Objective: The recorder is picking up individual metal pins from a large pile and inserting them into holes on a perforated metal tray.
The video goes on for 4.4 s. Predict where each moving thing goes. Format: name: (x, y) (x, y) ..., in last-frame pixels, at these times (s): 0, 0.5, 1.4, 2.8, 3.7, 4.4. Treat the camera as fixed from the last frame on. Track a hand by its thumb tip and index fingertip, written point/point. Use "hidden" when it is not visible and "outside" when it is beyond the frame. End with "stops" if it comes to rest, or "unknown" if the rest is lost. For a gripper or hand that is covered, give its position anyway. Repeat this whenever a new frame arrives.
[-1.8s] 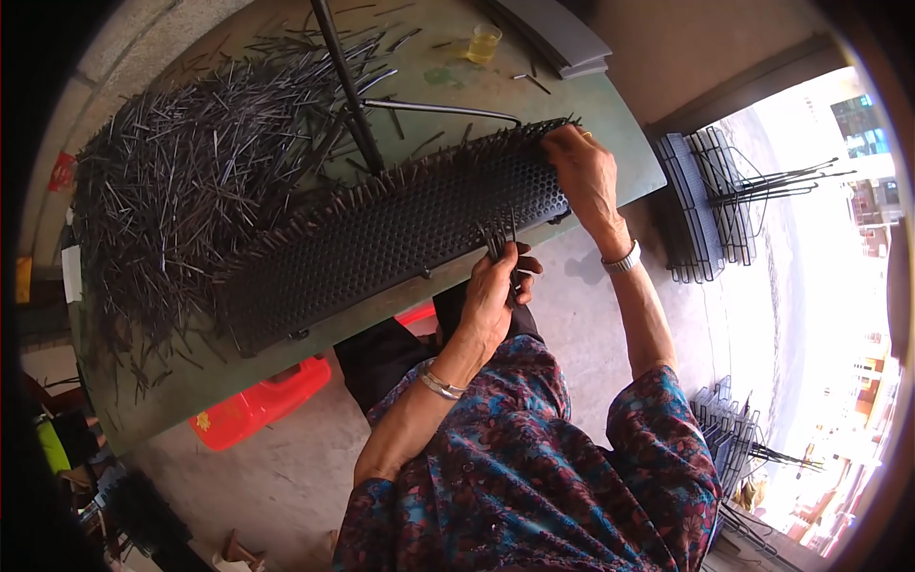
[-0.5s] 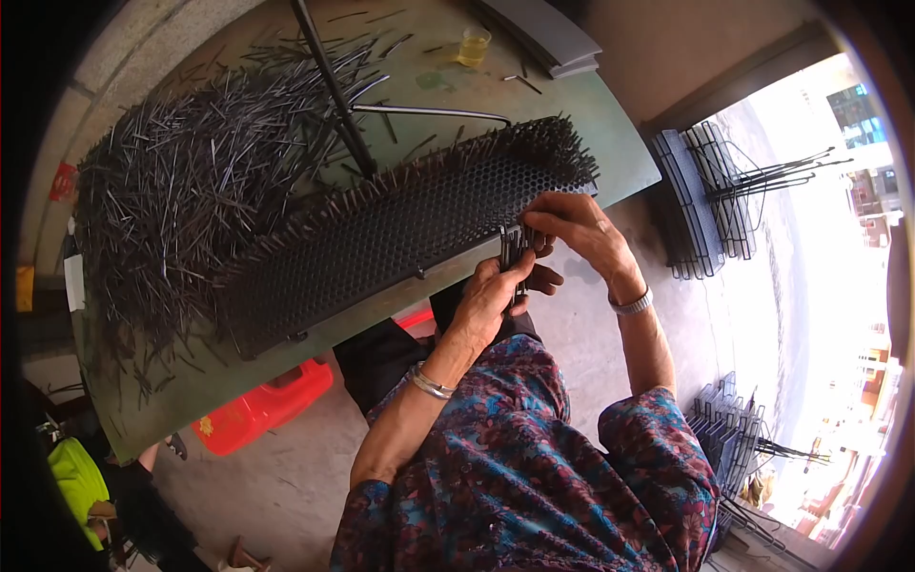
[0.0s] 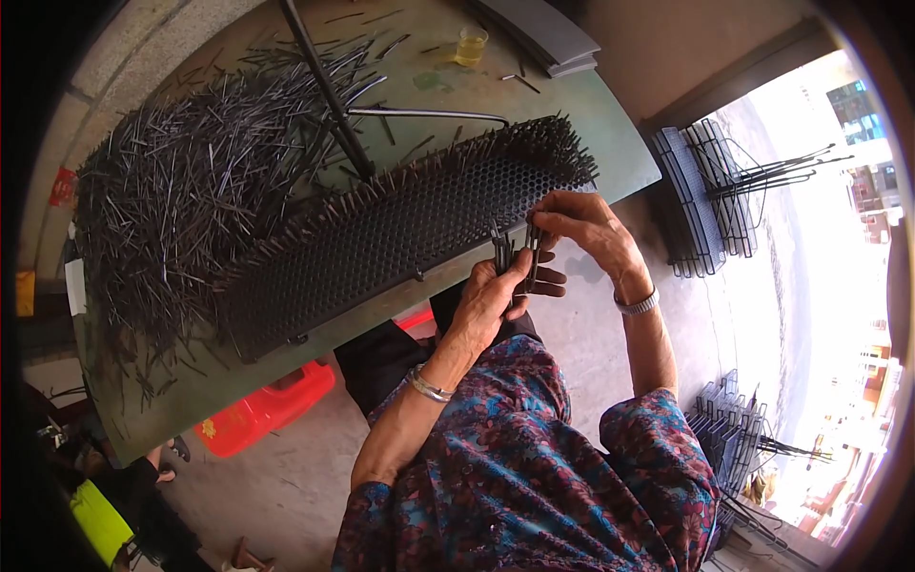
bunch of dark metal pins: (502, 252) (501, 249) (494, 241) (521, 243) (510, 240) (505, 247)
left hand: (528, 246)/(545, 258) (526, 240)/(539, 258) (508, 239)/(525, 252) (536, 248)/(554, 267) (530, 241)/(541, 270) (521, 238)/(534, 264)
right hand: (539, 217)/(536, 223) (542, 217)/(537, 218) (578, 150)/(577, 144) (536, 230)/(534, 238) (543, 228)/(540, 233) (561, 218)/(558, 226)

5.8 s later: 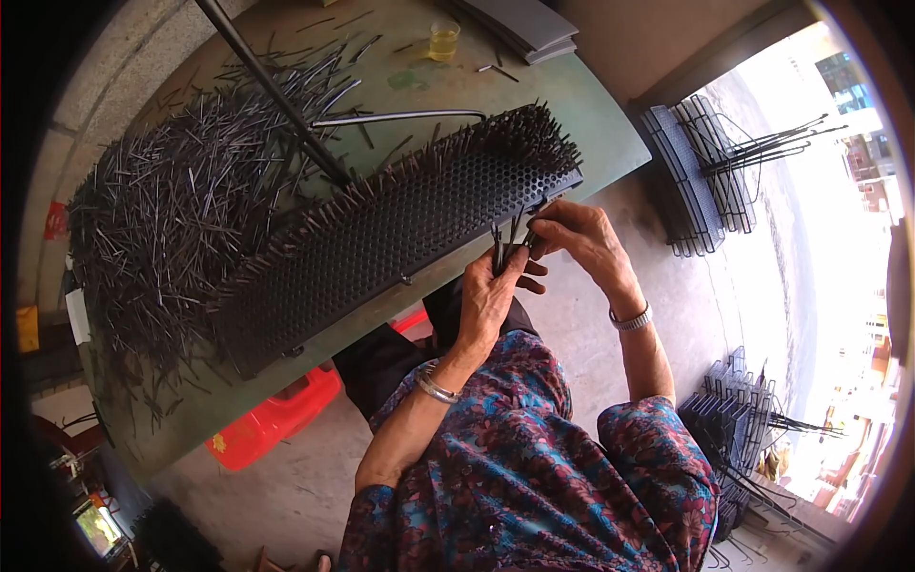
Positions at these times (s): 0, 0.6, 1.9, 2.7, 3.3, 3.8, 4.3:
bunch of dark metal pins: (500, 249) (483, 240) (487, 244) (502, 246) (505, 247) stops
thin dark metal pin: (530, 237) (557, 194) hidden hidden hidden hidden hidden
thin dark metal pin: hidden hidden hidden hidden (532, 246) (580, 165) hidden
left hand: (526, 247)/(536, 252) (501, 230)/(516, 239) (500, 241)/(517, 250) (511, 244)/(532, 254) (521, 244)/(536, 254) (523, 251)/(540, 261) (524, 250)/(540, 263)
right hand: (541, 223)/(536, 226) (588, 172)/(585, 169) (564, 160)/(562, 154) (559, 161)/(559, 152) (541, 225)/(539, 227) (591, 159)/(592, 156) (566, 159)/(565, 149)

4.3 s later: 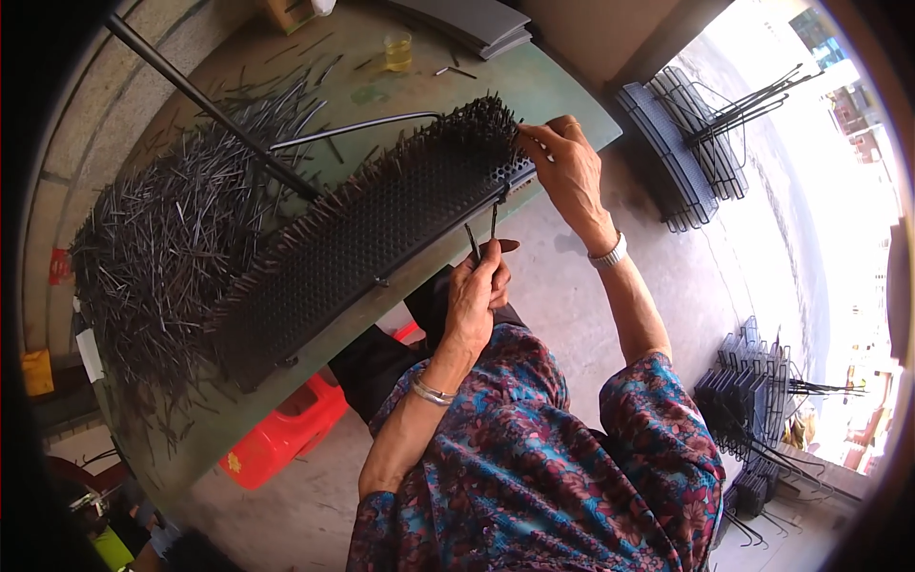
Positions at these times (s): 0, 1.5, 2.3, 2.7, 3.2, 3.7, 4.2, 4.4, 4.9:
bunch of dark metal pins: (482, 240) (461, 226) (463, 224) (462, 225) (456, 218) (461, 216) (472, 221) (479, 223) hidden
left hand: (494, 239)/(514, 250) (467, 227)/(489, 230) (472, 227)/(496, 235) (470, 230)/(495, 235) (458, 228)/(487, 232) (460, 224)/(489, 234) (472, 227)/(495, 235) (472, 227)/(496, 236) (447, 235)/(477, 241)
right hand: (525, 144)/(523, 134) (454, 131)/(455, 120) (477, 194)/(477, 198) (490, 126)/(493, 120) (490, 122)/(488, 118) (477, 147)/(475, 138) (475, 203)/(474, 204) (484, 197)/(482, 197) (504, 127)/(504, 122)

